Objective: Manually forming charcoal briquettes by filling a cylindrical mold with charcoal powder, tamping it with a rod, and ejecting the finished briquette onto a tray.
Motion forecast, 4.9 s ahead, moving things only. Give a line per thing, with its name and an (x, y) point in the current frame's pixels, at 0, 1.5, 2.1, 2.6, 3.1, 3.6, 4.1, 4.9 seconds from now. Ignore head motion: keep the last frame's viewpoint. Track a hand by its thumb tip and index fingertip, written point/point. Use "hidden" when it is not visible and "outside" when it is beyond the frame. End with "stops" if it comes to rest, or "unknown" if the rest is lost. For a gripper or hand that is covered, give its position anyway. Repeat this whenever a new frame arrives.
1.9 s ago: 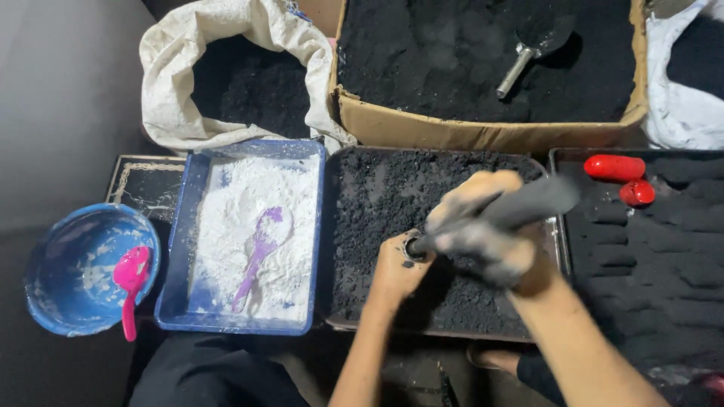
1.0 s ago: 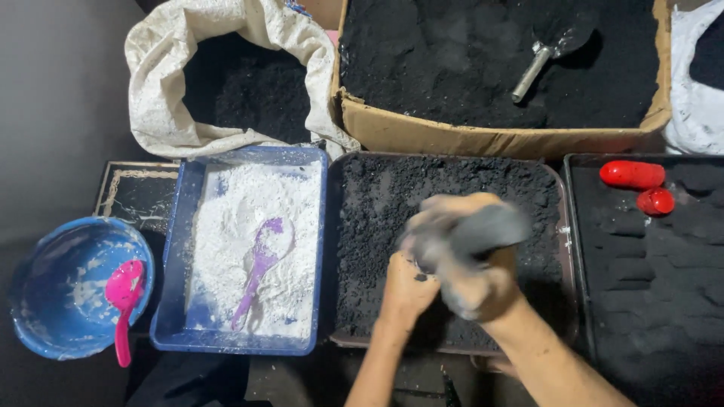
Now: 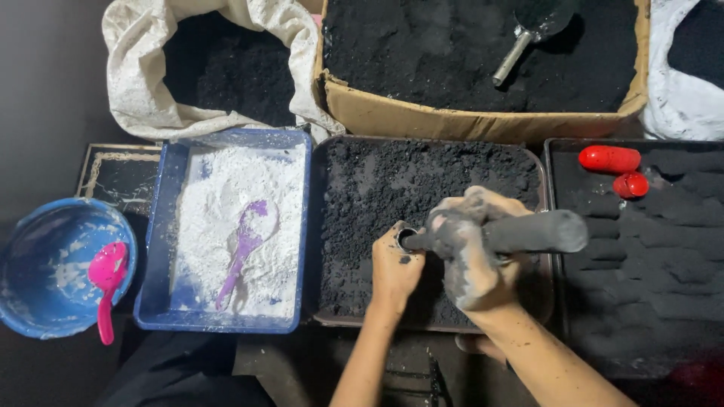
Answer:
dark tamping rod: (481, 236) (373, 223) (423, 190) (397, 241) (426, 218) (440, 196) (462, 213) (410, 235)
left hand: (425, 233)/(421, 248) (443, 253)/(425, 254) (423, 231)/(416, 240) (433, 251)/(416, 222) (430, 247)/(419, 246) (427, 242)/(424, 245) (429, 240)/(425, 245) (424, 247)/(425, 245)
right hand: (446, 211)/(472, 240) (339, 236)/(353, 234) (380, 211)/(405, 216) (372, 271)/(377, 280) (380, 217)/(417, 241) (407, 212)/(425, 221) (403, 225)/(421, 234) (378, 262)/(414, 271)

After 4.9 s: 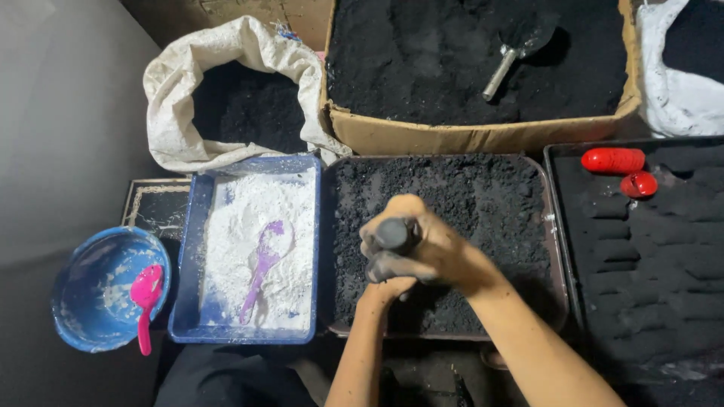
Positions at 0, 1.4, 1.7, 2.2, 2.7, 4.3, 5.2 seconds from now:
dark tamping rod: (394, 240) (406, 250) (411, 236) (395, 243) (446, 321) (446, 360) (443, 366)
left hand: (427, 257)/(427, 256) (404, 254)/(399, 255) (414, 255)/(408, 255) (411, 298)/(406, 294) (414, 323)/(406, 302) (420, 257)/(411, 265) (420, 269)/(411, 272)
right hand: (365, 264)/(401, 272) (365, 275)/(389, 271) (398, 278)/(417, 262) (359, 244)/(376, 237) (425, 327)/(414, 290) outside outside

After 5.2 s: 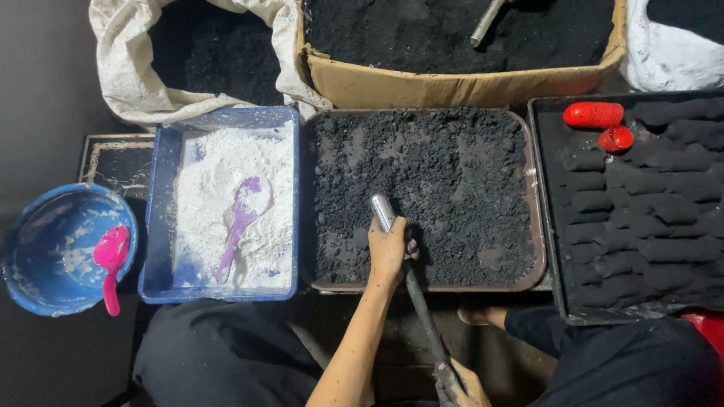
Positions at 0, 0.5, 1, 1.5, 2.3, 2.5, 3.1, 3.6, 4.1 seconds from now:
dark tamping rod: (424, 317) (423, 313) (422, 311) (420, 306) (419, 300) (419, 299) (419, 295) stops
right hand: (441, 362)/(431, 370) (436, 356)/(438, 379) (437, 350)/(438, 374) (432, 344)/(436, 372) (434, 335)/(437, 363) (432, 338)/(436, 361) (434, 335)/(438, 360) (433, 337)/(436, 359) (434, 341)/(436, 361)

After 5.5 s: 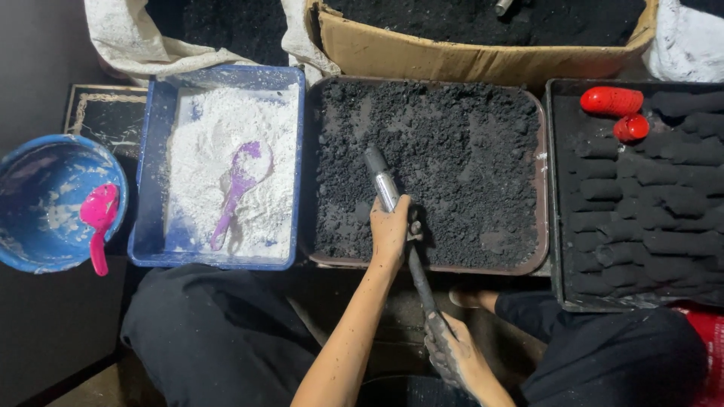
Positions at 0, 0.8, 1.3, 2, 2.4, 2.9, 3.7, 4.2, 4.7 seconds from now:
dark tamping rod: (416, 269) (418, 271) (420, 270) (439, 273) (411, 280) (405, 281) (404, 281) (403, 280) (404, 292)
metal tube mold: (394, 205) (395, 208) (398, 216) (428, 233) (396, 250) (389, 252) (387, 252) (386, 254) (384, 261)
cylindrical charcoal briquette: (374, 159) (374, 160) (375, 161) (397, 161) (359, 176) (349, 175) (345, 175) (344, 174) (332, 174)
left hand: (408, 197)/(402, 197) (410, 202)/(403, 203) (413, 208)/(406, 207) (402, 203)/(428, 222) (342, 167)/(355, 147) (340, 159)/(350, 157) (339, 156)/(346, 158) (339, 156)/(346, 160) (323, 154)/(330, 154)
right hand: (427, 312)/(431, 335) (430, 312)/(431, 335) (431, 315)/(432, 336) (458, 323)/(455, 349) (443, 339)/(444, 356) (438, 337)/(439, 357) (441, 339)/(439, 358) (440, 336)/(436, 356) (442, 346)/(441, 366)

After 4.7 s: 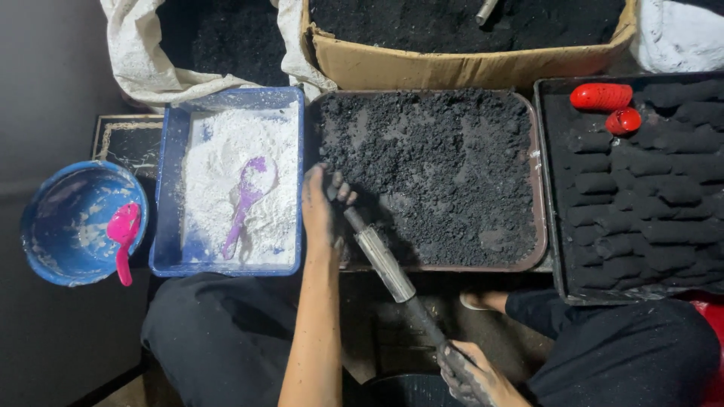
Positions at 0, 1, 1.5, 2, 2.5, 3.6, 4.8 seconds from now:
dark tamping rod: (405, 294) (431, 177) (431, 177) (431, 177) (431, 177) (425, 175) (560, 250)
metal tube mold: (385, 265) (413, 141) (413, 141) (413, 141) (413, 141) (408, 144) (343, 184)
cylindrical charcoal briquette: (329, 184) (433, 232) (465, 255) outside outside hidden hidden
left hand: (319, 166)/(327, 166) (428, 211)/(423, 196) (445, 235)/(443, 219) (461, 268)/(441, 218) (378, 282)/(384, 273) (403, 216)/(405, 209) (355, 198)/(349, 169)
right hand: (446, 345)/(445, 365) (452, 264)/(464, 218) (472, 268)/(473, 225) outside outside (437, 217)/(452, 207) (608, 294)/(603, 286)

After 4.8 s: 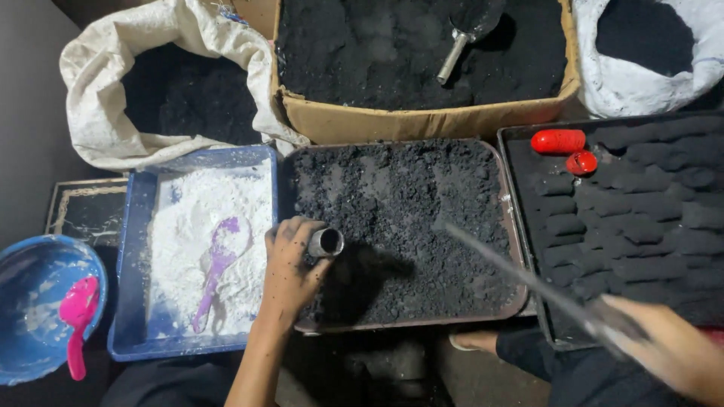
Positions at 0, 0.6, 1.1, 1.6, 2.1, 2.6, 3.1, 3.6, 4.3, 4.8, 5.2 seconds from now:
dark tamping rod: (543, 288) (476, 210) (482, 218) stops
metal tube mold: (320, 243) (330, 241) (318, 258) (308, 245) (302, 258) (296, 261) (260, 260) (264, 259) (265, 244) (292, 241) (304, 239)
left hand: (333, 258)/(326, 228) (336, 260)/(326, 226) (328, 279)/(317, 244) (323, 263)/(303, 224) (317, 277)/(301, 234) (319, 268)/(303, 239) (294, 260)/(275, 252) (298, 256)/(275, 240) (295, 243)/(272, 229) (321, 242)/(301, 227) (335, 239)/(317, 226)
right hand: (595, 332)/(589, 323) (484, 253)/(495, 233) (389, 236)/(433, 203) (328, 257)/(324, 207) (390, 271)/(390, 260) (363, 224)/(379, 191) (350, 245)/(334, 216) (330, 259)/(327, 234) (403, 208)/(409, 211) (348, 238)/(354, 205) (426, 268)/(430, 230)

